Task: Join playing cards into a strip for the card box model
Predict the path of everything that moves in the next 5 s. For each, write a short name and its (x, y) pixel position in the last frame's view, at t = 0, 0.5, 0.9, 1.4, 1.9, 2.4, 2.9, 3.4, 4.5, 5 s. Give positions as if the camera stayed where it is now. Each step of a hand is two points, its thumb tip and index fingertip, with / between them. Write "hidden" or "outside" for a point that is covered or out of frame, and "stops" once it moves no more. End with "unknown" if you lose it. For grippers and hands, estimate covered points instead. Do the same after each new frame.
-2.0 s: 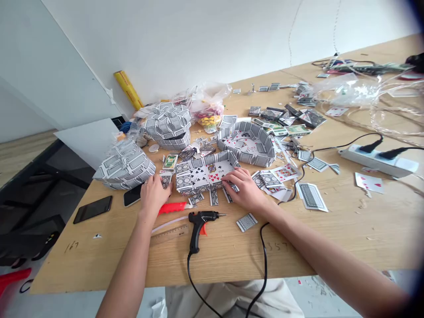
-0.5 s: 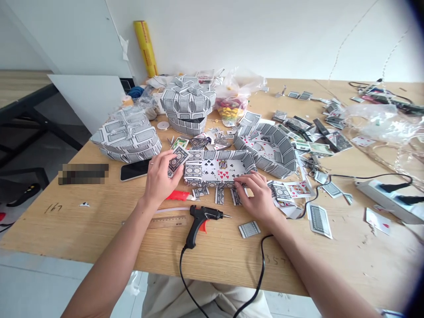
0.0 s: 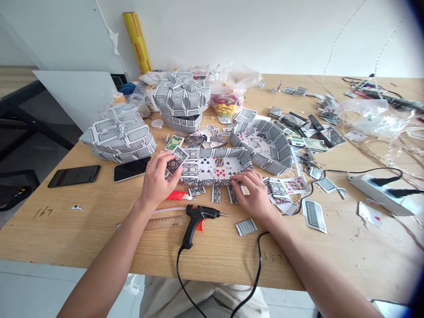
patterned-back playing card: (176, 160) (179, 163) (179, 164) (179, 165) (175, 163) (171, 160) (165, 161) stops
left hand: (180, 168)/(177, 159) (183, 170)/(181, 161) (183, 170)/(181, 163) (184, 171)/(181, 164) (180, 168)/(176, 160) (177, 166)/(168, 153) (175, 165)/(160, 150) (179, 165)/(160, 145) (175, 165)/(164, 148) (175, 166)/(165, 148)

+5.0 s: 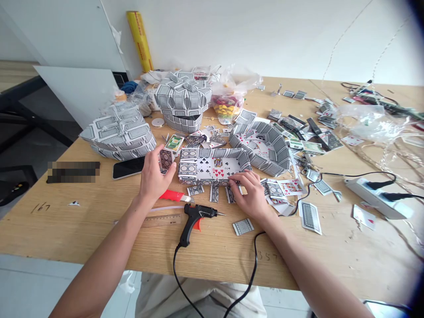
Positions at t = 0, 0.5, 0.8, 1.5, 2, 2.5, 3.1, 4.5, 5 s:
patterned-back playing card: (166, 159) (166, 158) (165, 158) (166, 162) (170, 164) (175, 169) hidden hidden (166, 174)
patterned-back playing card piece: (189, 164) (189, 164) (189, 164) (189, 164) (188, 164) (188, 165) (189, 166) (218, 158) (254, 163)
left hand: (174, 164)/(165, 146) (177, 163)/(163, 145) (175, 162)/(162, 145) (169, 166)/(164, 146) (174, 169)/(169, 150) (188, 173)/(181, 155) (193, 183)/(182, 171) (181, 173)/(175, 164) (170, 178)/(159, 169)
right hand: (232, 182)/(228, 180) (232, 182)/(228, 180) (231, 181)/(228, 180) (201, 157)/(202, 156) (184, 154)/(184, 153) (183, 154)/(184, 152) (182, 153)/(187, 154) (217, 154)/(224, 158) (254, 163)/(254, 167)

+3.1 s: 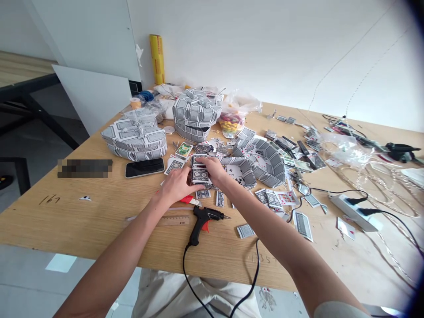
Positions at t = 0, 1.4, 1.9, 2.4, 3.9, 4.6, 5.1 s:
patterned-back playing card: hidden hidden (176, 177) (181, 166) (224, 193) (224, 201) (224, 206)
patterned-back playing card piece: (201, 171) (232, 166) (262, 172) (283, 194) (252, 195) (251, 196) (247, 199)
left hand: (203, 187)/(193, 175) (193, 177)/(187, 169) (181, 181)/(170, 172) (191, 170)/(181, 156) (226, 194)/(224, 189) (227, 201)/(219, 208) (227, 204)/(214, 210)
right hand: (195, 159)/(199, 161) (231, 162)/(235, 167) (262, 172)/(261, 176) (276, 194)/(275, 192) (253, 194)/(245, 192) (252, 198)/(245, 201) (249, 200)/(242, 203)

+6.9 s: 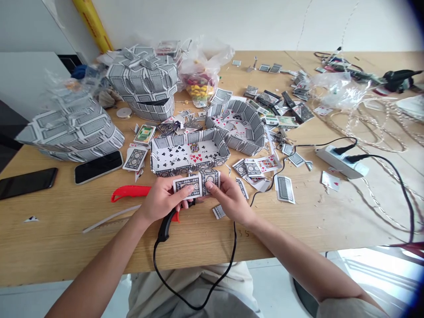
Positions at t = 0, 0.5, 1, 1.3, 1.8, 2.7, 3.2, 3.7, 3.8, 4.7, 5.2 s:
patterned-back playing card: (188, 186) (189, 187) (191, 186) (192, 186) (193, 185) (194, 186) (195, 186) (241, 142) (239, 144) (216, 156) (207, 168)
patterned-back playing card piece: (210, 181) (210, 181) (212, 180) (212, 180) (212, 180) (213, 180) (214, 180) (262, 150) (259, 151) (229, 161) (227, 160)
patterned-back playing card: (242, 187) (242, 187) (242, 187) (242, 187) (242, 187) (242, 187) (242, 187) (242, 187) (240, 191) (203, 167) (180, 163)
left hand: (194, 187)/(189, 196) (198, 188)/(194, 195) (195, 183)/(194, 196) (197, 184)/(196, 196) (197, 184)/(197, 198) (198, 184)/(197, 198) (197, 185)/(196, 199) (234, 203)/(228, 184) (235, 203)/(231, 185) (187, 170)/(195, 171) (181, 169)/(182, 161)
right hand: (207, 183)/(203, 184) (205, 184)/(203, 187) (207, 181)/(205, 184) (206, 182)/(205, 186) (206, 182)/(206, 186) (207, 182)/(207, 188) (208, 182)/(208, 187) (258, 146)/(255, 152) (257, 147)/(254, 154) (229, 160)/(224, 156) (220, 171)/(219, 167)

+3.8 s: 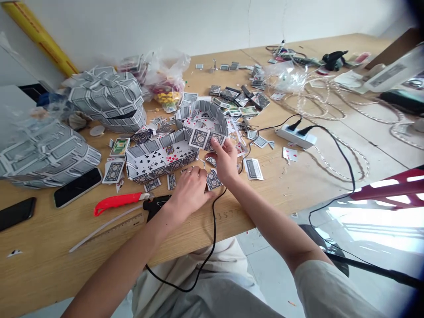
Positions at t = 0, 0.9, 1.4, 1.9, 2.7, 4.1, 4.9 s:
patterned-back playing card: (199, 139) (182, 153) (175, 165) (181, 164) (177, 167) (173, 171) (172, 176)
patterned-back playing card piece: (217, 141) (194, 155) (190, 154) (195, 154) (192, 159) (189, 164) (187, 169)
patterned-back playing card: (213, 179) (165, 164) (146, 165) (156, 175) (159, 183) (155, 176) (152, 179)
left hand: (212, 191)/(206, 176) (153, 169)/(165, 169) (150, 171)/(152, 164) (156, 182)/(150, 179) (163, 185)/(163, 174) (156, 171)/(150, 173) (155, 170)/(150, 173)
right hand: (212, 138)/(214, 145) (192, 154)/(190, 152) (186, 165)/(187, 162) (189, 160)/(190, 158) (185, 164)/(187, 160) (181, 171)/(183, 168) (179, 173)/(182, 173)

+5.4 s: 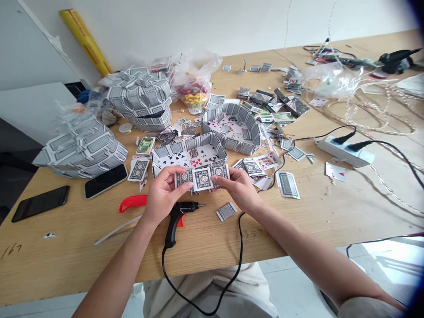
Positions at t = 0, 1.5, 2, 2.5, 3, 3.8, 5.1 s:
patterned-back playing card: (202, 178) (204, 177) (204, 177) (210, 177) (206, 183) stops
patterned-back playing card piece: (219, 173) (222, 171) (221, 171) (229, 172) (226, 175) (228, 176) (228, 179)
left hand: (191, 184)/(185, 173) (193, 189)/(194, 177) (192, 190)/(193, 180) (193, 187)/(194, 178) (194, 181)/(190, 185) stops
right hand: (211, 178)/(210, 177) (212, 176)/(212, 175) (212, 177)/(212, 176) (212, 177)/(211, 172) (208, 182)/(208, 178) (208, 184)/(214, 186) (208, 185)/(208, 183)

